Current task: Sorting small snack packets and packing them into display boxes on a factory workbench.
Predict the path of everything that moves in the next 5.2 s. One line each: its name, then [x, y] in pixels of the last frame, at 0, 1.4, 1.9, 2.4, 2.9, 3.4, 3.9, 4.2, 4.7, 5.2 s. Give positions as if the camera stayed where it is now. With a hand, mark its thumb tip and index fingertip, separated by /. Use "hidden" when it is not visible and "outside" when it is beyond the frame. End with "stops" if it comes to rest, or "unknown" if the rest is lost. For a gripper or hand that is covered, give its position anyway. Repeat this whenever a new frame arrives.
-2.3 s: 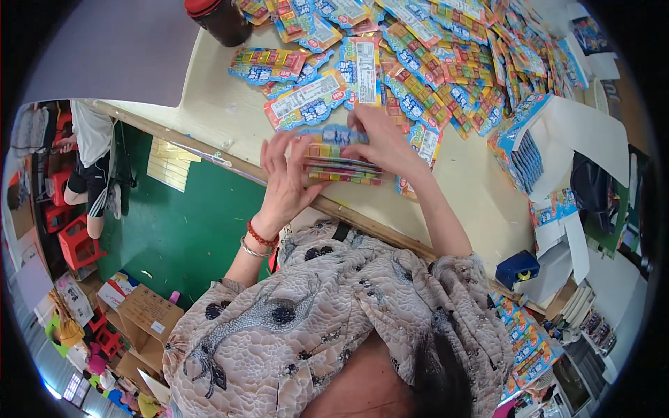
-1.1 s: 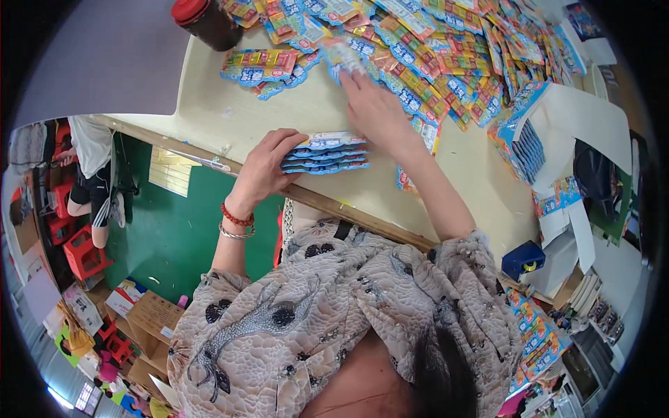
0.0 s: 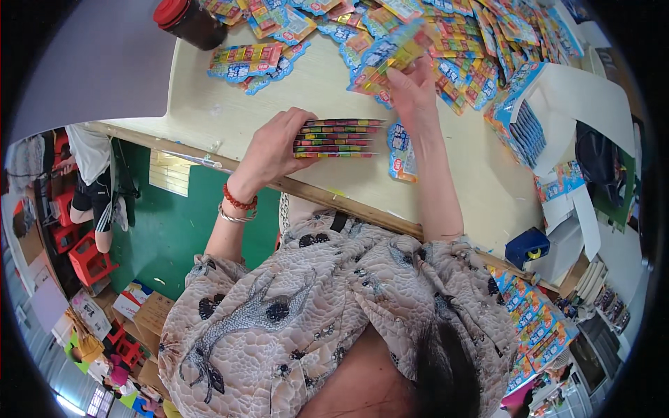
stack of colorful snack packets: [336, 139] [348, 144] [348, 158] [353, 151] [354, 150] stops
colorful snack packet: [403, 149] [425, 144] [409, 154] [364, 129] hidden hidden hidden hidden hidden hidden
colorful snack packet: [395, 37] [395, 37] [395, 37] [395, 37] [412, 61] [395, 84] [407, 111] [367, 120] hidden hidden
colorful snack packet: hidden hidden hidden hidden hidden hidden [439, 72] [439, 72] [427, 63] [364, 117]
left hand: [312, 154]/[315, 119] [326, 161]/[337, 110] [326, 175]/[339, 126] [332, 173]/[336, 106] [335, 173]/[337, 120] [335, 172]/[340, 121] [336, 169]/[341, 121] [331, 170]/[337, 119] [330, 171]/[335, 109] [341, 171]/[325, 92]
right hand: [397, 65]/[404, 45] [406, 170]/[438, 131] [424, 192]/[412, 143] [384, 108]/[379, 99] [405, 86]/[410, 67] [396, 95]/[406, 70] [435, 117]/[439, 113] [417, 96]/[402, 67] [437, 56]/[410, 38] [347, 107]/[342, 81]

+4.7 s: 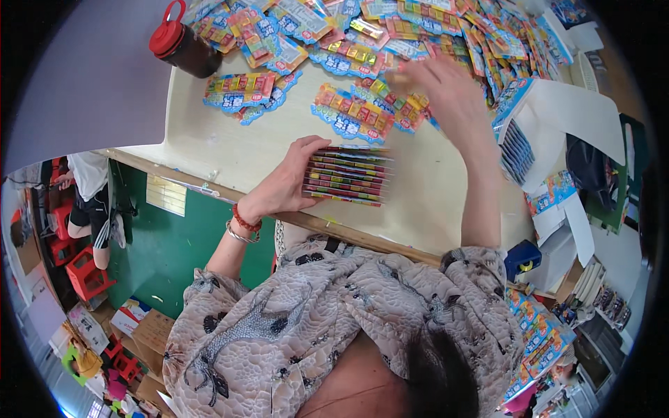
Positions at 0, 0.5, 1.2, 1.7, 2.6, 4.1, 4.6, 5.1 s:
stack of colorful snack packets: [347, 175] [349, 175] [369, 177] [365, 182] [363, 183] [535, 142] [536, 123] [525, 111]
colorful snack packet: [418, 92] [356, 147] [382, 152] hidden hidden hidden hidden hidden
left hand: [324, 199]/[328, 140] [334, 199]/[318, 122] [347, 200]/[341, 121] [343, 209]/[335, 128] [338, 207]/[340, 135] [513, 135]/[553, 123] [518, 123]/[548, 103] [514, 115]/[542, 100]
right hand: [428, 84]/[401, 67] [340, 138]/[335, 111] [424, 144]/[394, 121] unknown

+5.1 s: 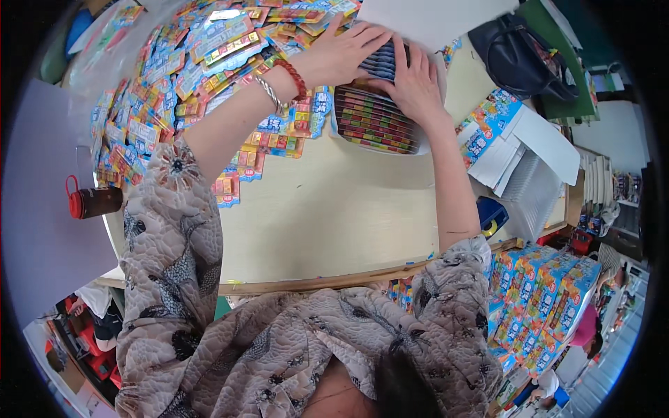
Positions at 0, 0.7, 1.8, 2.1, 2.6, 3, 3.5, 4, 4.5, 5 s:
blue display box filled with packets: [383, 102] [382, 96] [308, 221] [288, 229] [298, 225] [301, 225] [295, 236] [291, 208] [301, 204] [342, 191]
left hand: [370, 76]/[389, 35] [368, 33]/[370, 33] [259, 193]/[274, 166] [243, 205]/[240, 188] [269, 235]/[263, 199] [261, 250]/[258, 217] [256, 247]/[252, 219] [305, 272]/[313, 249] [305, 275]/[310, 255] [321, 172]/[301, 133]
right hand: [373, 79]/[396, 37] [419, 56]/[411, 47] [355, 244]/[357, 212] [313, 152]/[290, 137] [327, 159]/[312, 148] [294, 167]/[296, 157] [301, 183]/[301, 175] [338, 231]/[349, 223] [324, 231]/[365, 202] [390, 129]/[393, 134]

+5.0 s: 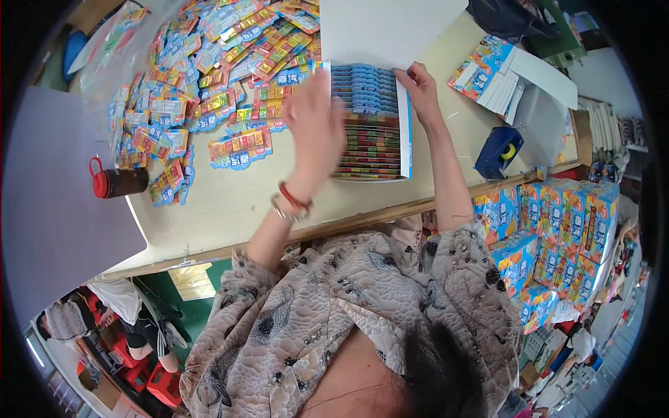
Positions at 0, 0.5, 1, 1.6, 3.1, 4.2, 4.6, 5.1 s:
small piece of clear tape: hidden hidden hidden hidden [517, 164] [445, 168] [386, 179] [380, 178]
left hand: [344, 107]/[322, 73] [315, 87]/[335, 74] [332, 180]/[329, 129] [328, 171]/[332, 149] [351, 171]/[366, 161] [359, 175]/[374, 162] [361, 177]/[381, 162] [372, 181]/[380, 153]
right hand: [398, 70]/[401, 75] [413, 89]/[399, 79] [402, 175]/[409, 130] [409, 172]/[404, 152] [517, 165]/[517, 165] [452, 168]/[444, 172] [386, 176]/[378, 186] [376, 177]/[366, 183]

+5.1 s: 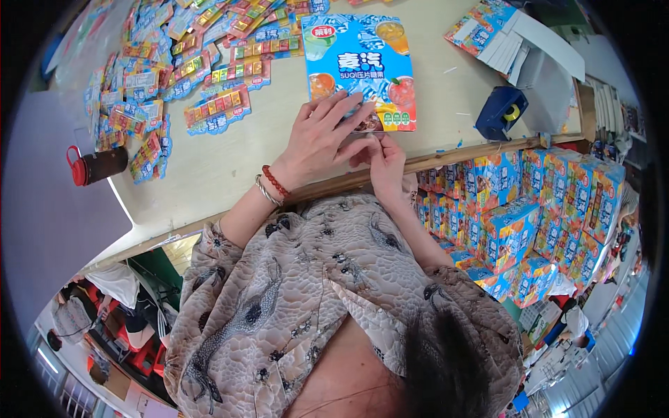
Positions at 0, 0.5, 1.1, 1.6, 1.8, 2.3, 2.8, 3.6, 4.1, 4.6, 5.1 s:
blue display box filled with packets: [359, 73] [357, 72] [361, 78] [513, 192] [516, 193] [508, 180] [514, 180] stops
empty blue display box with white interior: hidden hidden hidden hidden hidden hidden [512, 35] [481, 18] [331, 69] [343, 63] [332, 78]
left hand: [364, 138]/[373, 107] [370, 132]/[371, 102] [339, 126]/[315, 89] [480, 213]/[512, 159] [493, 200]/[521, 162] [469, 200]/[496, 187] [358, 156]/[367, 138] [340, 114]/[315, 75] [328, 65]/[297, 47] [274, 85]/[279, 43] [319, 87]/[304, 83]
right hand: [369, 134]/[358, 140] [390, 149]/[377, 148] [399, 98]/[397, 100] [519, 232]/[517, 232] [523, 223]/[521, 228] [491, 194]/[514, 189] [530, 128]/[535, 121] [437, 25]/[449, 26] [363, 82]/[373, 70] [411, 64]/[409, 49] [353, 60]/[341, 54]

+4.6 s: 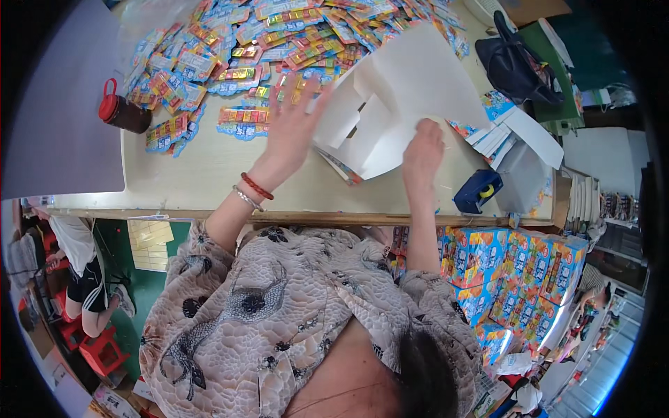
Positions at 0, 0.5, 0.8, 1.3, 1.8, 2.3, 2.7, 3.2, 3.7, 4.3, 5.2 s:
empty blue display box with white interior: [366, 120] [351, 131] [350, 133] [349, 139] [348, 138] [382, 126] [389, 121] [389, 121] [389, 121] [389, 121] [432, 139]
clear plastic sheet: hidden hidden hidden hidden hidden [523, 177] [523, 177] [523, 179] [524, 183] [518, 156] hidden
left hand: [308, 118]/[326, 86] [338, 134]/[327, 127] [326, 148]/[325, 149] [329, 152]/[325, 151] [344, 151]/[363, 140] [371, 142]/[382, 124] [346, 143]/[368, 127] [249, 162]/[253, 148] [256, 172]/[258, 153] [307, 159]/[286, 115] [404, 178]/[419, 157]
right hand: [415, 137]/[418, 124] [371, 121]/[364, 113] [364, 120]/[366, 114] [365, 118]/[366, 111] [365, 131]/[364, 119] [522, 187]/[527, 184] [518, 195]/[517, 193] [519, 194]/[517, 193] [542, 189]/[543, 188] [567, 183]/[567, 169] [454, 146]/[470, 123]

